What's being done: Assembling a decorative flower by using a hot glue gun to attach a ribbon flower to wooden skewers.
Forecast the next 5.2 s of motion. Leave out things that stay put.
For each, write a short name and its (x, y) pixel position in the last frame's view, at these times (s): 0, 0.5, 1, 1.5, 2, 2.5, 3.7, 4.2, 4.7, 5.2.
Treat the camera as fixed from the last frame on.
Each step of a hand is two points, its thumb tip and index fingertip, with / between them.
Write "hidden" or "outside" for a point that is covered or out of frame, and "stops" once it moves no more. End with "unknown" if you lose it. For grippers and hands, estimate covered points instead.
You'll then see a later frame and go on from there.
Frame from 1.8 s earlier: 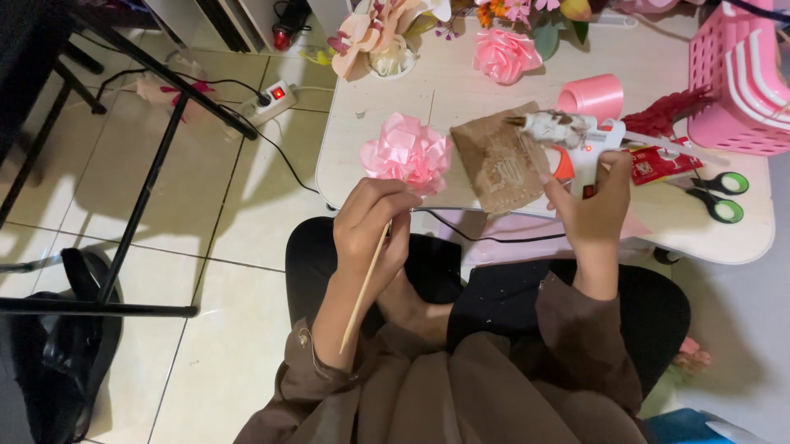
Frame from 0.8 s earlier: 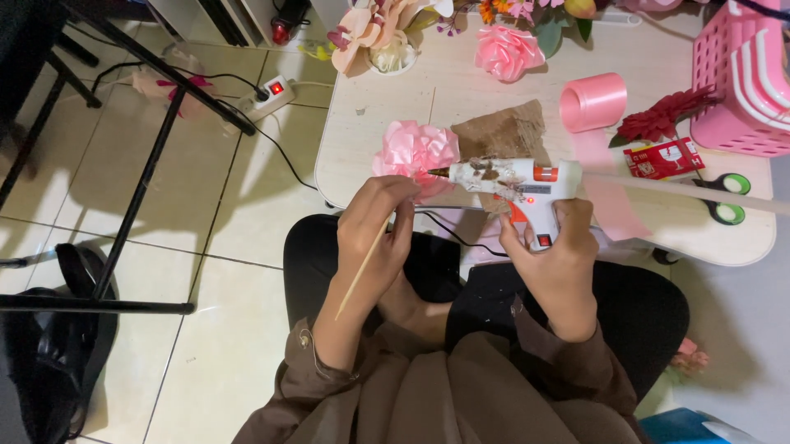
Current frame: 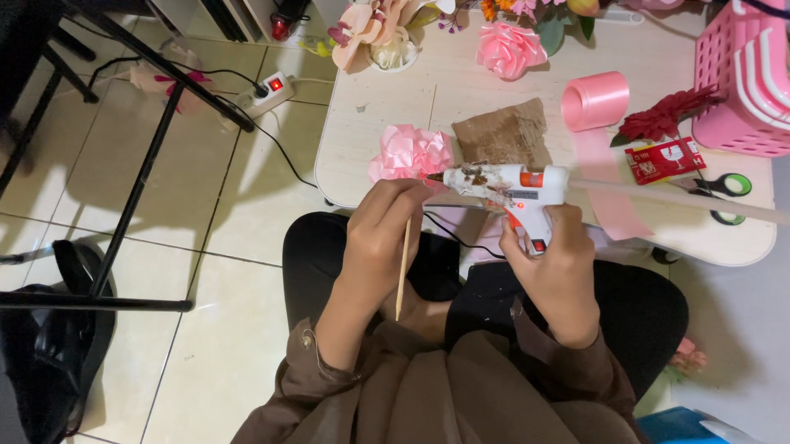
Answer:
white hot glue gun: (513, 192) (514, 196) (521, 197) (556, 175) (540, 157) stops
pink ribbon flower on a skewer: (411, 159) (412, 158) (413, 159) (414, 159) (406, 150) (411, 157) (431, 157) (421, 158) stops
bare wooden skewer: (432, 109) (432, 109) (432, 109) (432, 109) (432, 109) (432, 109) (605, 217) (595, 229) (577, 229) (577, 238)
left hand: (416, 188)/(435, 193) (424, 189)/(443, 196) (425, 189)/(444, 194) (415, 189)/(436, 193) (390, 184)/(413, 188) (385, 185)/(415, 199) (403, 202)/(419, 198) (404, 204)/(416, 199) (409, 209)/(423, 203) (408, 210)/(418, 207)
right hand: (513, 219)/(548, 210) (517, 220)/(544, 214) (518, 223)/(550, 212) (525, 218)/(573, 197) (521, 183)/(557, 169) (422, 222)/(426, 202) (746, 271)/(711, 245) (714, 265)/(698, 251) (694, 269)/(687, 255) (685, 277)/(682, 268)

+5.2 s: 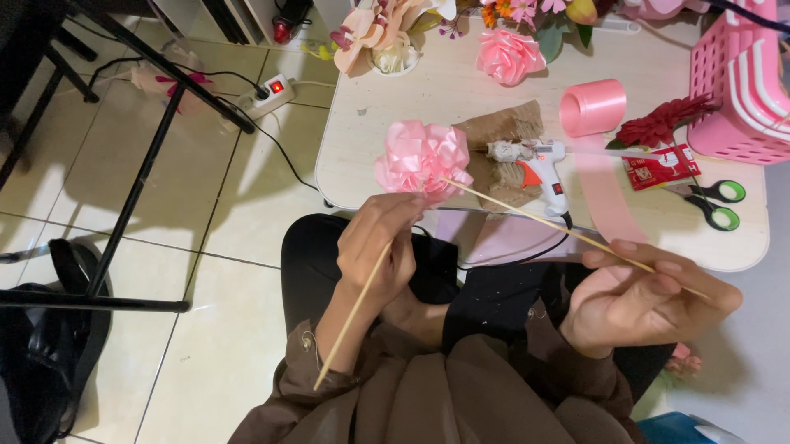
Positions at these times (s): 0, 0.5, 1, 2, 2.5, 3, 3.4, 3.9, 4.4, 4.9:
bare wooden skewer: (576, 238) (565, 251) (563, 254) (575, 272) (562, 271) (553, 284) (564, 282) (569, 273) (554, 278) (557, 269)
right hand: (680, 280)/(677, 271) (661, 288)/(664, 279) (657, 291)/(654, 293) (664, 328)/(675, 321) (648, 335)/(659, 323) (624, 335)/(635, 319) (642, 333)/(650, 316) (673, 332)/(678, 318) (654, 343)/(657, 327) (652, 331)/(657, 316)

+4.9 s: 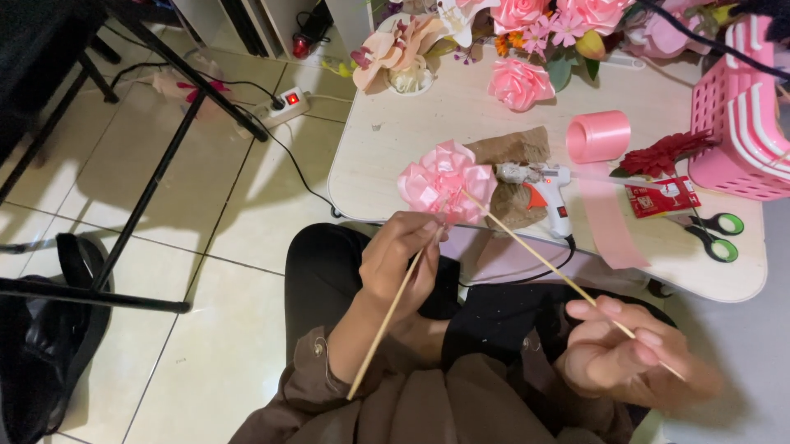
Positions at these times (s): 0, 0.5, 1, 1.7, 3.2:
pink ribbon flower on a skewer: (446, 184) (460, 188) (458, 181) (458, 180) (468, 189)
bare wooden skewer: (573, 285) (596, 281) (591, 290) (583, 287) (568, 292)
right hand: (656, 354)/(660, 340) (689, 340)/(691, 334) (691, 344)/(691, 337) (694, 365)/(697, 355) (664, 399)/(659, 367)

